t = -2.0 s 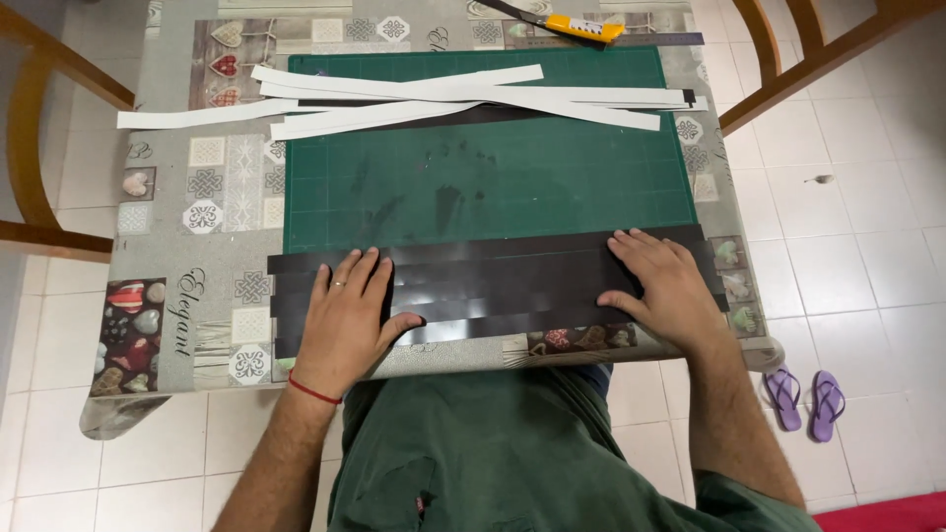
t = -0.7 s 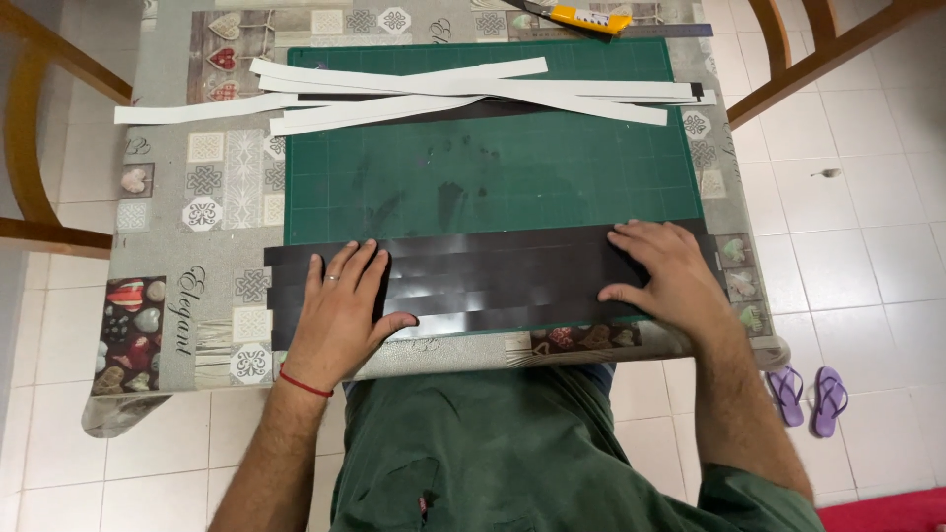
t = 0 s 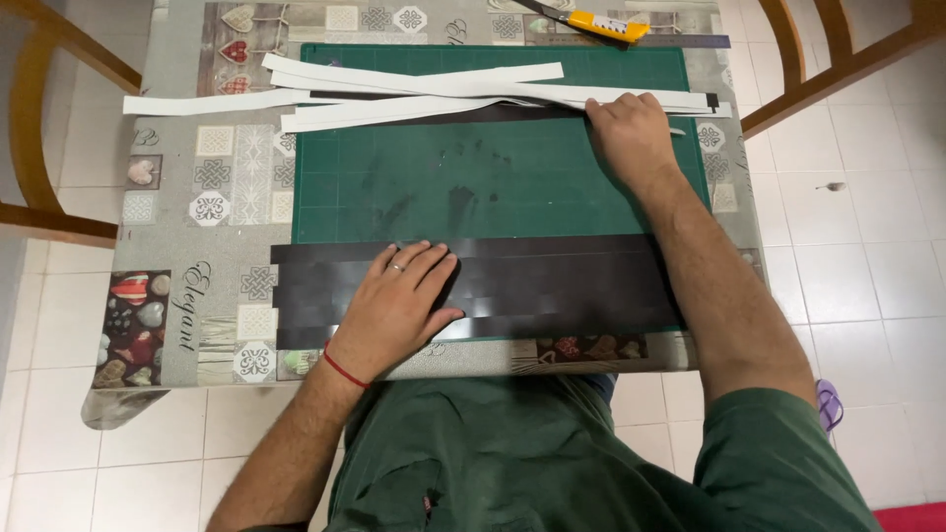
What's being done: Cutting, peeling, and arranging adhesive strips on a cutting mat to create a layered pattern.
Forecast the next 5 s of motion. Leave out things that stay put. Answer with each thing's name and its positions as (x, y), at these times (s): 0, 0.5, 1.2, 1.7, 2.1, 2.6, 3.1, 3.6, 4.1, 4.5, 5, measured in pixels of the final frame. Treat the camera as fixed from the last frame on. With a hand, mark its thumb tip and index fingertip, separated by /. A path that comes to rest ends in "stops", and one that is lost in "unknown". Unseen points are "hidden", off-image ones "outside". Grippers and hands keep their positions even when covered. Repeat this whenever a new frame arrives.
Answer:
black and white flexible strip: (495, 98) (511, 105) (503, 213) (493, 215) (496, 233) stops
black and white flexible strip: (473, 89) (473, 89) (473, 89) (473, 89) (473, 89) (473, 89) (483, 114) (480, 166) (499, 190) (503, 208) (497, 219)
left hand: (461, 313)/(453, 260) (476, 274)/(460, 222) (352, 210)/(351, 207) (439, 269)/(409, 226) (452, 285)/(413, 236) (453, 293)/(415, 238) (458, 299)/(427, 244) (471, 250)/(451, 203) (447, 237)/(414, 195) (452, 256)/(409, 211) (448, 269)/(405, 222)
right hand: (606, 123)/(591, 106) (591, 121)/(594, 128) (638, 199)/(635, 200) (603, 250)/(610, 214) (612, 261)/(620, 227) (609, 228)/(616, 199) (551, 137)/(554, 117) (560, 169)/(553, 170) (603, 202)/(594, 190) (595, 236)/(601, 206) (593, 247)/(602, 219)

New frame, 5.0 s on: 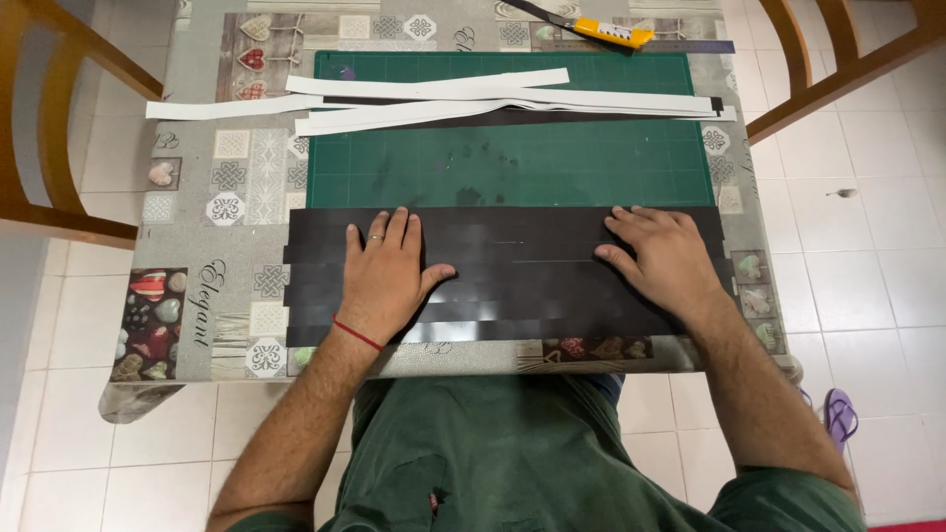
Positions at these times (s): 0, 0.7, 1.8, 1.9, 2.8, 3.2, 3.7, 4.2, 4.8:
black and white flexible strip: hidden (513, 97) (527, 186) (512, 185) (504, 199) stops
black and white flexible strip: hidden hidden hidden hidden hidden hidden (517, 98) (507, 159) (508, 167)
left hand: (455, 267)/(413, 221) (470, 285)/(434, 228) (438, 198)/(434, 194) (413, 190)/(412, 185) (401, 225)/(385, 198) (411, 234)/(386, 200) (449, 259)/(437, 217) (491, 205)/(477, 140) (364, 182)/(361, 185)
right hand: (599, 246)/(607, 219) (582, 113)/(564, 111) (591, 188)/(584, 180) (600, 186)/(594, 176) (597, 235)/(602, 200) (601, 208)/(604, 176) (584, 116)/(576, 111) (565, 156)/(555, 146) (649, 161)/(635, 154)

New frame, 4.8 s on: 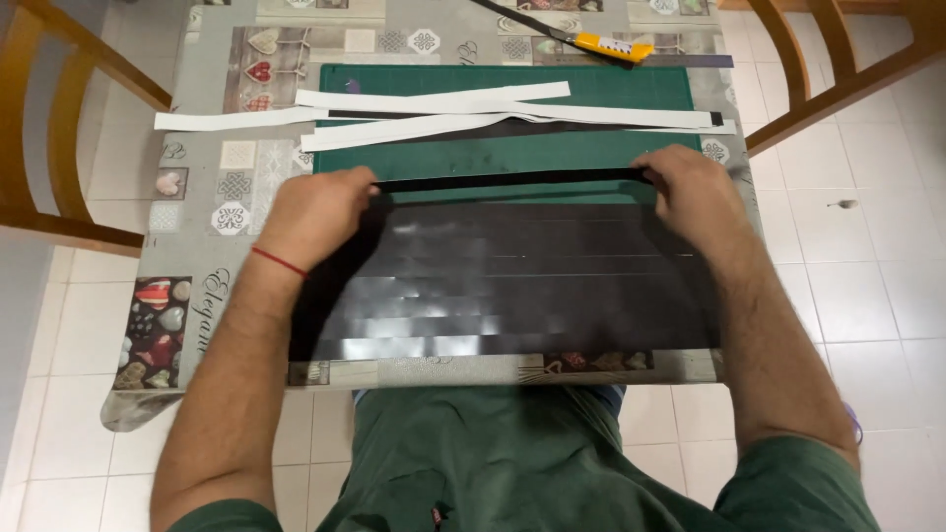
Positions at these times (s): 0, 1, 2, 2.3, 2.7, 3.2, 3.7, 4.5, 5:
black and white flexible strip: hidden hidden hidden (517, 108) (520, 108) (482, 157) (501, 174) (497, 164) (498, 178)
left hand: (368, 192)/(365, 195) (395, 213)/(380, 192) (423, 245)/(402, 205) (437, 258)/(423, 222) (450, 263)/(437, 225) (466, 209)/(451, 153) (380, 178)/(370, 175) (398, 194)/(382, 172) (400, 209)/(382, 183)
right hand: (650, 173)/(635, 166) (621, 194)/(635, 172) (584, 136)/(586, 115) (558, 120)/(557, 123) (566, 115)/(553, 115) (520, 177)/(517, 178) (623, 168)/(619, 159) (622, 180)/(623, 169) (616, 201)/(625, 186)

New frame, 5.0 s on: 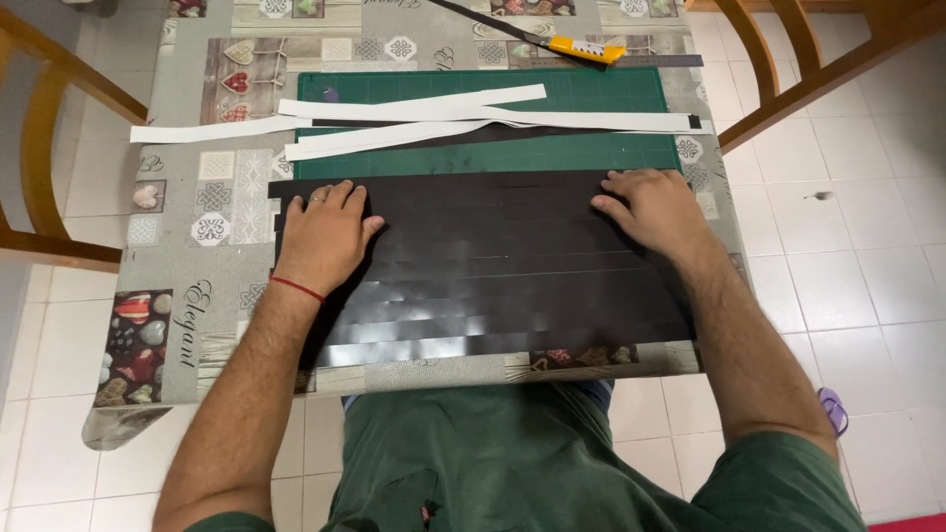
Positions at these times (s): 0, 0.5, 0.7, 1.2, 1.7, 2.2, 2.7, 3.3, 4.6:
black and white flexible strip: (476, 182) (482, 179) (479, 178) (458, 189) stops
black and white flexible strip: hidden hidden hidden (503, 115) (497, 113) (480, 173) (484, 210) (482, 171) (483, 174)
left hand: (380, 215)/(362, 191) (383, 223)/(360, 191) (381, 226)/(358, 195) (406, 247)/(383, 201) (426, 268)/(412, 226) (441, 211)/(432, 167) (308, 206)/(339, 183) (306, 180)/(288, 187) (269, 181)/(268, 175)
right hand: (593, 200)/(602, 186) (589, 210)/(599, 183) (590, 214)/(600, 185) (542, 135)/(539, 115) (532, 124)/(532, 118) (542, 181)/(544, 172) (622, 227)/(617, 210) (660, 153)/(666, 156) (683, 153)/(678, 142)

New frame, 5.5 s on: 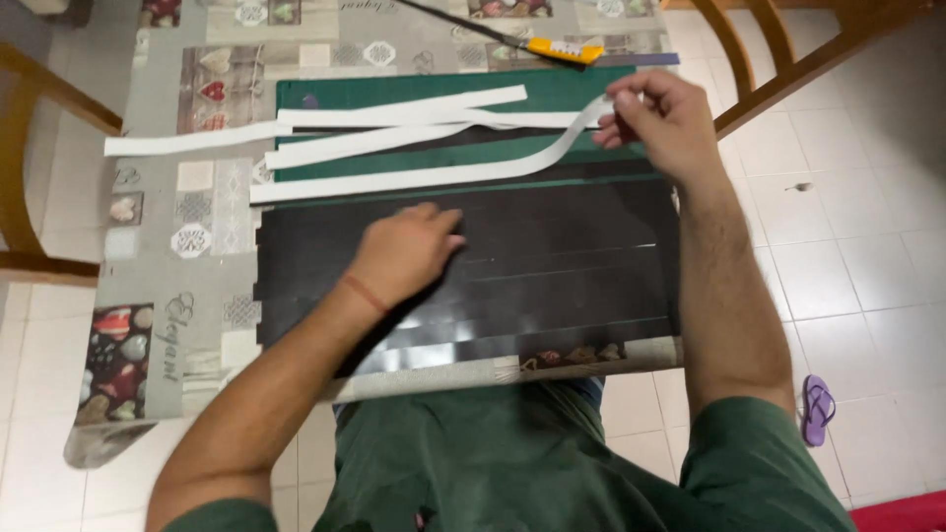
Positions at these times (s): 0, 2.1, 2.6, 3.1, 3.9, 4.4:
black and white flexible strip: (461, 174) (595, 151) (484, 136) (467, 177) stops
left hand: (456, 239)/(451, 222) (355, 262)/(412, 157) (257, 165)/(246, 161) (266, 182)/(261, 183) (266, 184)/(265, 187) (266, 185)/(266, 188)

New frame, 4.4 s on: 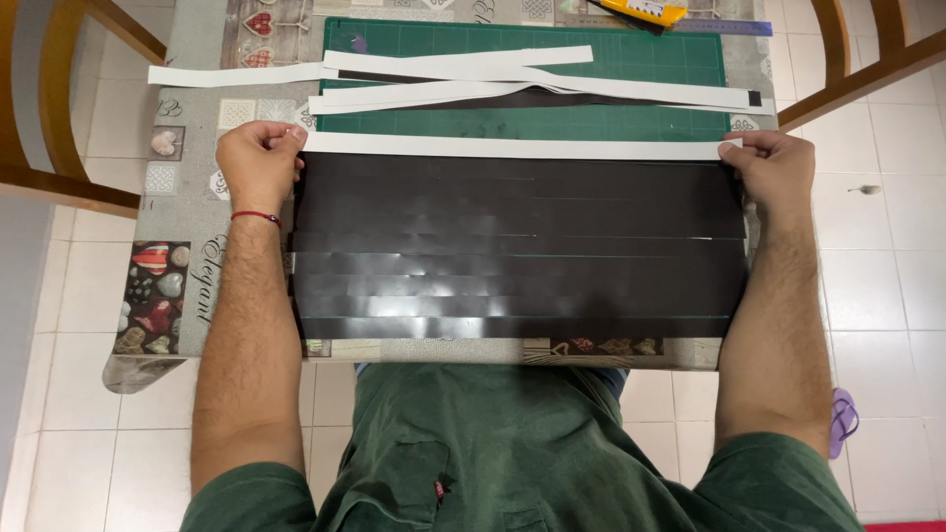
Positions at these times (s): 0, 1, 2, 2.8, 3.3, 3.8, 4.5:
black and white flexible strip: (537, 75) (537, 75) (539, 76) (558, 148) (527, 144) (522, 161) (516, 166)
left hand: (301, 130)/(301, 134) (303, 133)/(301, 135) (293, 123)/(287, 120) (464, 209)/(466, 180) (299, 145)/(289, 152) (301, 155)/(300, 160) (304, 156)/(302, 161)
right hand: (720, 149)/(725, 138) (715, 151)/(723, 140) (740, 92)/(752, 91) (864, 113)/(854, 107) (766, 133)/(778, 128) (738, 156)/(746, 153) (720, 162)/(730, 159)

